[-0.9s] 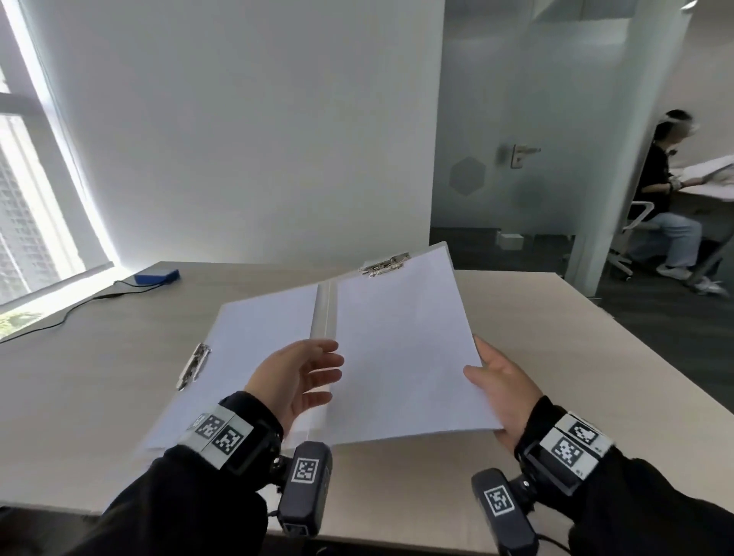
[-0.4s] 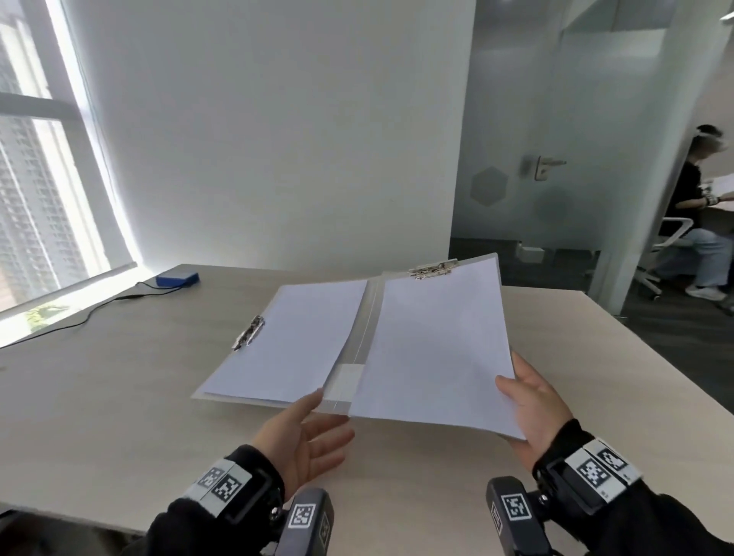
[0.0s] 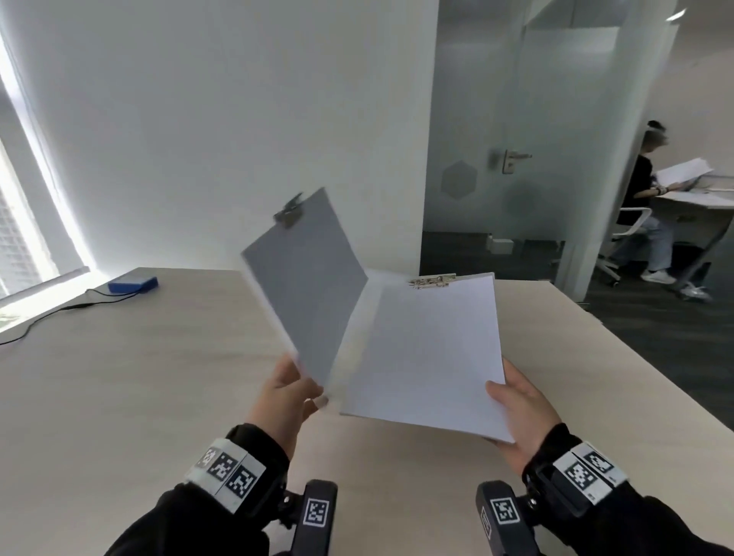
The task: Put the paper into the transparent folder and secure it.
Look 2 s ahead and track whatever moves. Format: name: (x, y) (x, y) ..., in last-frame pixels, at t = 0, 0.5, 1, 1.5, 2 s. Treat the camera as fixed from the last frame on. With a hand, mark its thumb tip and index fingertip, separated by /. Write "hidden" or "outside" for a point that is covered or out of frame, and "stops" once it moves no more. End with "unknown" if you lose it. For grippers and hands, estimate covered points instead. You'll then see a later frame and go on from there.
transparent clip folder with white paper: (390, 342) (416, 339) (401, 304) (392, 283) (390, 294)
left hand: (317, 391)/(326, 357) (349, 361)/(357, 356) (357, 330)/(354, 314) (357, 298)/(356, 292) (356, 297)/(342, 291)
right hand: (483, 387)/(472, 350) (473, 350)/(460, 356) (454, 336)/(445, 325) (432, 304)/(426, 304) (429, 309)/(432, 298)

